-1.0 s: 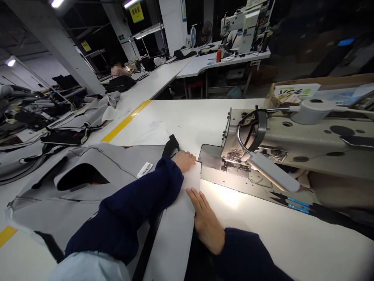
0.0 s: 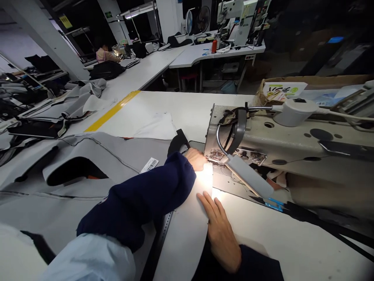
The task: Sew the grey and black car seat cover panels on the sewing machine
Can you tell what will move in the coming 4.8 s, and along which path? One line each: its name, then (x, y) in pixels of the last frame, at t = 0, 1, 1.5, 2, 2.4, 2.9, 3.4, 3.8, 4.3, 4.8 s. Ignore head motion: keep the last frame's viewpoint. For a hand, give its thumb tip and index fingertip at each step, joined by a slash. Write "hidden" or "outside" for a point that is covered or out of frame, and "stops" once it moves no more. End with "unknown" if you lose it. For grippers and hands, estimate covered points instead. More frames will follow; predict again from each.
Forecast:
grey and black car seat cover: (117, 187) (111, 194) (112, 193) (115, 189) (131, 171) (140, 172) (115, 187) (115, 187) (115, 187) (116, 181)
short black elastic strip: hidden hidden hidden hidden hidden (338, 230) (225, 226) (204, 203) (210, 197) (201, 174)
left hand: (202, 163)/(201, 164) (205, 196)/(207, 182) (205, 197)/(208, 178) (200, 193)/(202, 184) (190, 184)/(196, 180) (193, 199)/(201, 191) (221, 209)/(219, 214) (213, 200)/(210, 201) (211, 199)/(205, 209) (200, 176)/(198, 182)
right hand: (216, 222)/(200, 195) (197, 225)/(190, 222) (199, 218)/(189, 213) (204, 218)/(193, 204) (192, 225)/(189, 212) (323, 237)/(309, 219) (236, 251)/(224, 238) (206, 224)/(209, 245) (210, 204)/(216, 226) (215, 219)/(208, 208)

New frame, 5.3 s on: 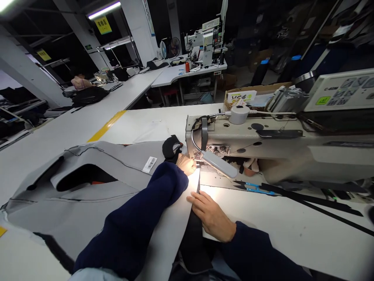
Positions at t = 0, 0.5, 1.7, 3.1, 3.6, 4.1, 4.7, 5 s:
grey and black car seat cover: (117, 191) (118, 191) (121, 187) (128, 182) (133, 171) (135, 165) (140, 161) (142, 155)
left hand: (193, 164)/(192, 167) (194, 160)/(200, 156) (199, 184)/(196, 174) (194, 204)/(195, 188) (197, 194)/(197, 181) (196, 194)/(202, 186) (193, 200)/(199, 197) (193, 189)/(199, 190)
right hand: (201, 211)/(191, 210) (203, 209)/(193, 210) (187, 229)/(181, 215) unknown

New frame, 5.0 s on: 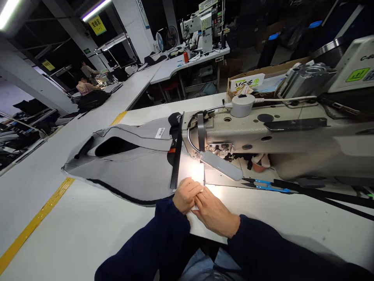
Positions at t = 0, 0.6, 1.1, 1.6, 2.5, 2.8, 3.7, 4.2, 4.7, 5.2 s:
grey and black car seat cover: (140, 158) (141, 149) (136, 149) (134, 152) (128, 157) (128, 157) (135, 152) (137, 151) (135, 148) (131, 150)
short black elastic strip: hidden hidden (305, 191) (310, 192) (216, 211) (203, 202) hidden hidden hidden hidden
left hand: (197, 190)/(203, 191) (199, 172)/(204, 172) (193, 185)/(201, 180) (197, 195)/(206, 191) (216, 198)/(221, 202) (203, 194)/(208, 198) (196, 161)/(197, 161) (197, 159)/(191, 146) (195, 154)/(189, 139) (178, 144)/(179, 145)
right hand: (192, 210)/(191, 197) (192, 186)/(192, 180) (304, 202)/(299, 194) (319, 200)/(317, 197) (221, 224)/(225, 233) (216, 212)/(216, 218) (192, 192)/(191, 182) (191, 192)/(191, 178) (193, 192)/(191, 180) (196, 188)/(192, 184)

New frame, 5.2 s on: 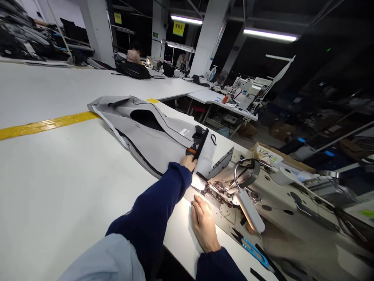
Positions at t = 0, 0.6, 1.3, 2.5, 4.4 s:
grey and black car seat cover: (158, 137) (143, 151) (110, 187) (137, 186) (140, 185)
left hand: (196, 159)/(195, 161) (164, 171)/(161, 173) (162, 160)/(167, 176) (191, 195)/(189, 188) (197, 191)/(197, 187)
right hand: (194, 208)/(191, 202) (215, 229)/(211, 217) (160, 215)/(161, 214) (201, 220)/(199, 209) (195, 206)/(197, 195)

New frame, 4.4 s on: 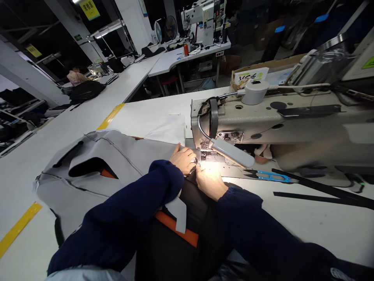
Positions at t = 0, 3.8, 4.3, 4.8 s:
grey and black car seat cover: (134, 195) (147, 189) stops
left hand: (195, 162)/(195, 158) (203, 155)/(204, 154) (202, 155)/(202, 157) (199, 158)/(201, 160)
right hand: (200, 176)/(199, 165) (213, 165)/(209, 158) stops

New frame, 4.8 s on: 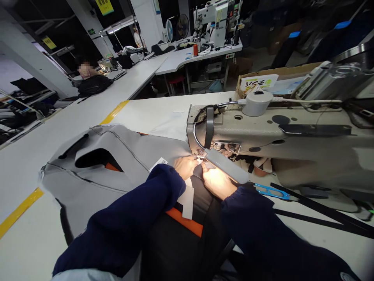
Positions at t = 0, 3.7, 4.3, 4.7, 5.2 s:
grey and black car seat cover: (139, 194) (144, 188) (160, 155) stops
left hand: (195, 163)/(197, 166) (154, 210)/(164, 198) (193, 172)/(200, 165) (198, 167)/(197, 167) (201, 168)/(198, 171)

